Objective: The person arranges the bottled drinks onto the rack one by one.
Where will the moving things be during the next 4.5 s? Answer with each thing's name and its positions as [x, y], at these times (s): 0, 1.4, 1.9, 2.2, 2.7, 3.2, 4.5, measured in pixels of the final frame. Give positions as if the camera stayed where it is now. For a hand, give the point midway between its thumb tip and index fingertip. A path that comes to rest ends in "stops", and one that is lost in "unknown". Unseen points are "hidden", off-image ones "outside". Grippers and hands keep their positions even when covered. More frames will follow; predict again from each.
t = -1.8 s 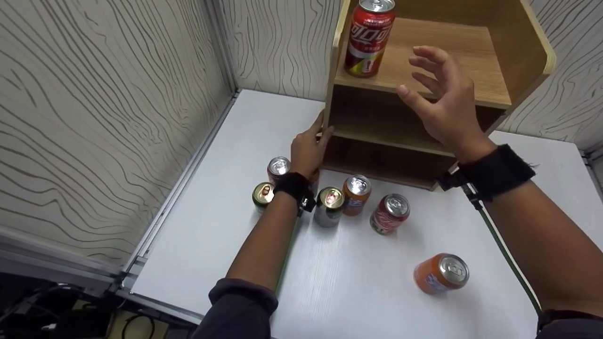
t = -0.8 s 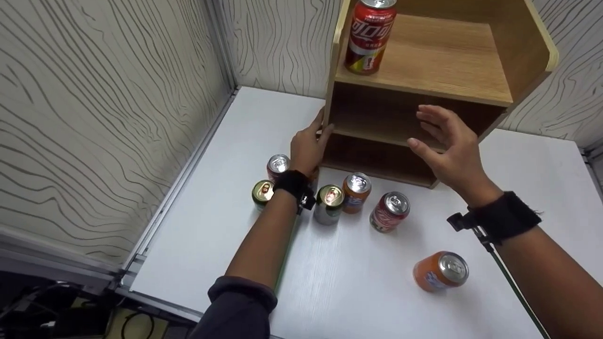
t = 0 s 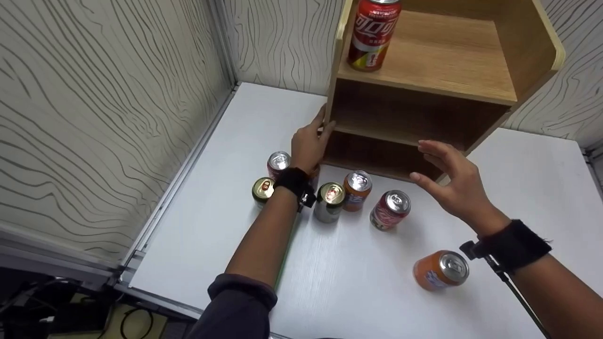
right hand: [422, 169] [433, 217] [447, 228] [453, 233] [457, 248] [450, 261] [441, 274]

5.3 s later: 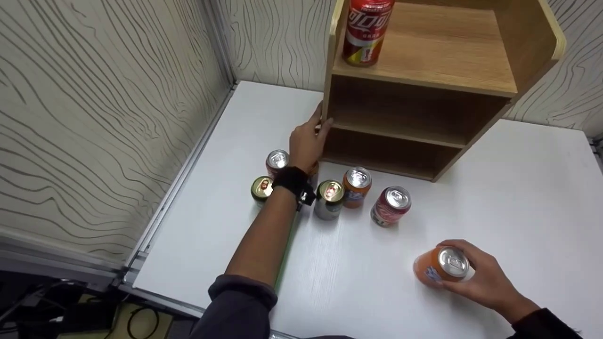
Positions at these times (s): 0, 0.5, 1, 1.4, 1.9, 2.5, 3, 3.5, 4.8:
orange Fanta can: [440, 266] [442, 260] [450, 252] [456, 245] [463, 233] [464, 217] [464, 200] [465, 179] [432, 132]
right hand: [444, 273] [446, 266] [452, 259] [458, 252] [465, 240] [468, 223] [470, 205] [473, 184] [438, 129]

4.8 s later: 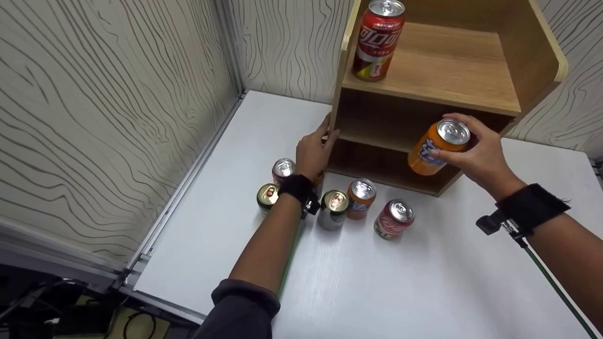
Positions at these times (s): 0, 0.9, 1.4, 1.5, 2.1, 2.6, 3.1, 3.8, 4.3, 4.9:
orange Fanta can: [437, 147] [412, 131] [405, 126] [403, 126] [385, 123] [369, 117] [359, 114] stops
right hand: [443, 144] [420, 128] [412, 123] [409, 122] [389, 118] [376, 108] [367, 104] stops

